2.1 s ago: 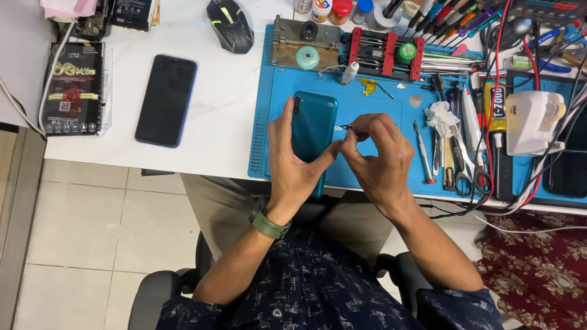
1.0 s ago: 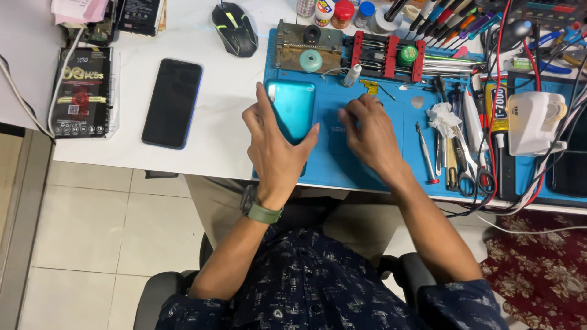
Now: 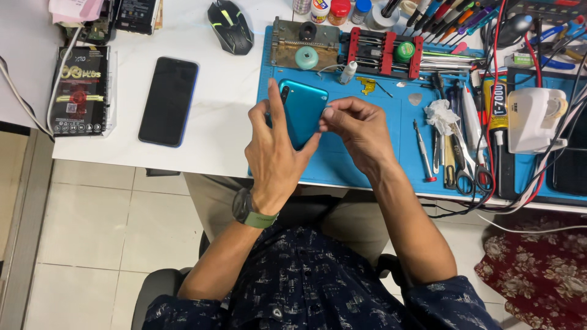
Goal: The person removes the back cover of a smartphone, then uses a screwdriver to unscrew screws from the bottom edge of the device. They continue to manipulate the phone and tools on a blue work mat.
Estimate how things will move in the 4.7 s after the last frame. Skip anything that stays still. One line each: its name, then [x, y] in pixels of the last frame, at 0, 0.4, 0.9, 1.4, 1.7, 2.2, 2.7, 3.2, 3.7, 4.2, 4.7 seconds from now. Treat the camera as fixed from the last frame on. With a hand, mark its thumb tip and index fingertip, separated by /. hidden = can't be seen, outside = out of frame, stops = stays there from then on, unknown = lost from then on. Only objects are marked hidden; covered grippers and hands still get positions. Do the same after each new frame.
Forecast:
teal smartphone: [299, 121] [295, 120] [294, 141] [294, 146] [294, 146] [294, 146] [294, 146] [294, 146] [294, 146] [322, 156] [305, 112]
blue-edged smartphone with dark screen: [168, 102] [168, 102] [168, 102] [168, 102] [165, 95] [140, 92] [140, 88] [130, 89] [130, 96] stops
left hand: [318, 134]/[269, 79] [316, 139]/[267, 80] [284, 122]/[279, 111] [225, 111]/[209, 95] [186, 105]/[173, 85] [159, 100]/[146, 82] [160, 92]/[123, 71] [153, 92]/[120, 76] [315, 159]/[285, 108] [307, 168]/[320, 116] [330, 121]/[280, 77]
right hand: [325, 113]/[326, 110] [338, 113]/[343, 115] [331, 122]/[332, 121] [307, 164]/[303, 152] [296, 190]/[292, 175] [337, 172]/[334, 160] [335, 171]/[333, 164] [336, 170]/[333, 162] [340, 166]/[334, 158] [337, 157]/[334, 126] [324, 158]/[310, 140]

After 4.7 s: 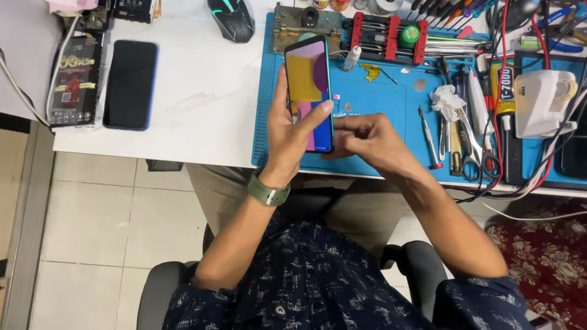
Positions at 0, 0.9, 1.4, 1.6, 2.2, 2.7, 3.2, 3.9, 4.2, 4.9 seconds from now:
teal smartphone: [310, 95] [321, 104] [325, 128] [327, 132] [315, 146] [317, 140] [287, 80] [322, 81] [333, 88] [335, 124]
left hand: [336, 105]/[283, 61] [341, 113]/[288, 61] [344, 136]/[299, 88] [342, 144]/[304, 92] [323, 173]/[328, 106] [326, 169]/[356, 103] [303, 59]/[260, 45] [310, 72]/[285, 21] [272, 71]/[298, 26] [360, 126]/[311, 64]
right hand: [330, 143]/[315, 126] [337, 151]/[333, 149] [359, 114]/[343, 97] [358, 121]/[344, 98] [360, 159]/[344, 134] [370, 143]/[353, 108] [335, 126]/[334, 102] [348, 145]/[344, 123] [354, 154]/[352, 131] [363, 130]/[364, 113]

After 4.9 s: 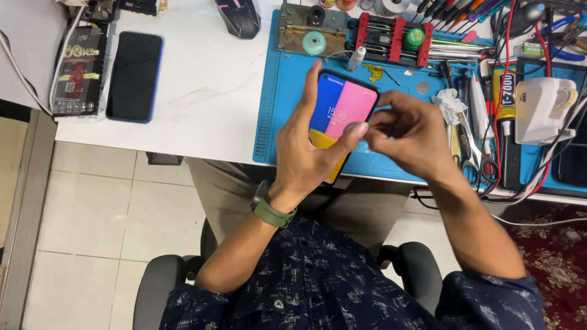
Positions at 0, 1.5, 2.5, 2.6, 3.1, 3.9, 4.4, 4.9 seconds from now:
teal smartphone: [338, 124] [306, 97] [324, 103] [324, 102] [322, 100] [320, 102] [321, 114] [316, 102]
left hand: [362, 126]/[316, 63] [335, 138]/[278, 75] [318, 155]/[300, 66] [313, 152]/[301, 65] [298, 145]/[310, 67] [272, 114]/[326, 68] [275, 128]/[331, 81] [269, 100]/[309, 70]
right hand: [365, 131]/[366, 113] [340, 153]/[333, 116] [355, 96]/[346, 63] [354, 98]/[347, 66] [357, 100]/[350, 82] [363, 118]/[348, 82] [364, 125]/[341, 83] [359, 112]/[338, 76]

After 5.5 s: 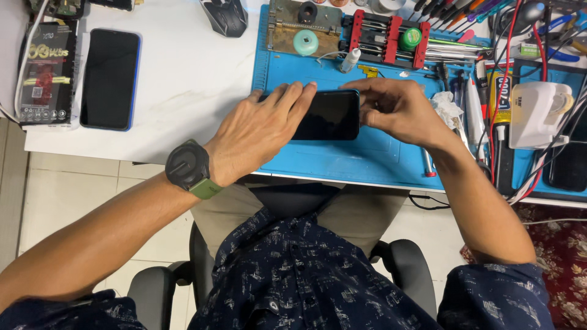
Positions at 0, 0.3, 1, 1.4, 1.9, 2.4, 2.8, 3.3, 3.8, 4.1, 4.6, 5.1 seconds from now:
teal smartphone: [316, 115] [316, 102] [245, 128] [282, 162] [285, 164] [306, 169] [302, 186] [312, 151] [319, 142] [312, 144] stops
left hand: [272, 107]/[309, 82] [308, 159]/[295, 87] [277, 164]/[252, 120] [316, 196]/[285, 152] [318, 197]/[285, 152] [332, 203]/[295, 148] [318, 235]/[285, 159] [279, 185]/[305, 129] [285, 158]/[320, 123] [269, 83]/[271, 77] [273, 109]/[258, 58] [273, 111]/[258, 59]
right hand: [362, 113]/[343, 88] [335, 125]/[336, 79] [308, 78]/[304, 63] [298, 68]/[286, 59] [346, 109]/[339, 93] [330, 89]/[323, 84] [284, 75]/[280, 60] [274, 69]/[276, 66] [279, 64]/[282, 66] [280, 64]/[283, 66] [269, 66]/[268, 62] [273, 63]/[277, 64]

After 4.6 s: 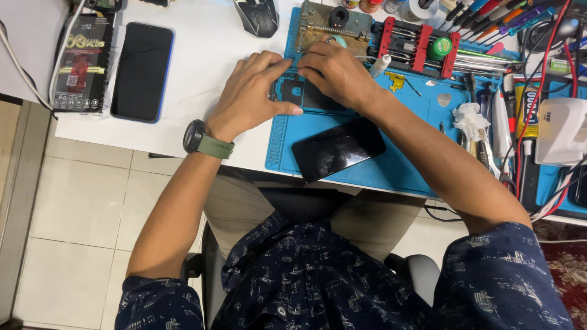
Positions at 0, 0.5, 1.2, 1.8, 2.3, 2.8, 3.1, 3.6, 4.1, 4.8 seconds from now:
teal smartphone: [338, 148] [338, 148] [338, 148] [338, 148] [338, 148] [338, 148] [338, 148] [338, 148] [338, 148] [395, 153]
left hand: [301, 113]/[290, 61] [301, 114]/[290, 63] [301, 113]/[291, 72] [301, 111]/[292, 77] [300, 114]/[292, 75] [301, 113]/[292, 73] [302, 113]/[292, 73] [301, 114]/[292, 73] [323, 123]/[312, 82] [404, 187]/[378, 123]
right hand: [299, 70]/[299, 66] [303, 68]/[307, 68] [300, 69]/[307, 66] [300, 68]/[309, 67] [299, 69]/[308, 70] [329, 57]/[327, 59] [318, 76]/[318, 65] [316, 65]/[321, 69] [391, 91]/[391, 108] [425, 203]/[425, 177]

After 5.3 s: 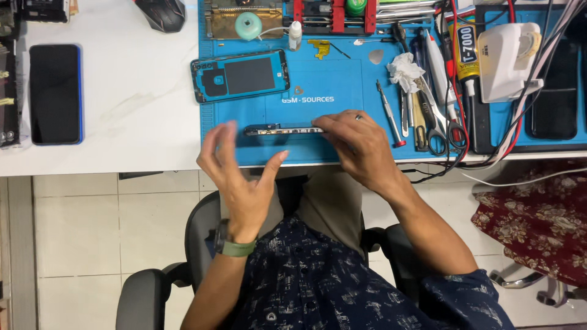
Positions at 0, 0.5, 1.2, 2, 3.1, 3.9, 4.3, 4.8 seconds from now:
teal smartphone: [298, 130] [291, 130] [281, 135] [276, 134] stops
slim silver metal tool: hidden hidden hidden [393, 93] [327, 108] [325, 108] [319, 98] [309, 86]
left hand: [284, 150]/[234, 120] [276, 134]/[279, 132] [268, 136]/[265, 129] [260, 134]/[257, 126] stops
right hand: [325, 129]/[313, 123] [419, 109]/[417, 104] [424, 122]/[440, 118] [361, 106]/[365, 117] [291, 130]/[289, 125] [288, 129]/[287, 125] [288, 125]/[286, 120] [289, 121]/[283, 116]

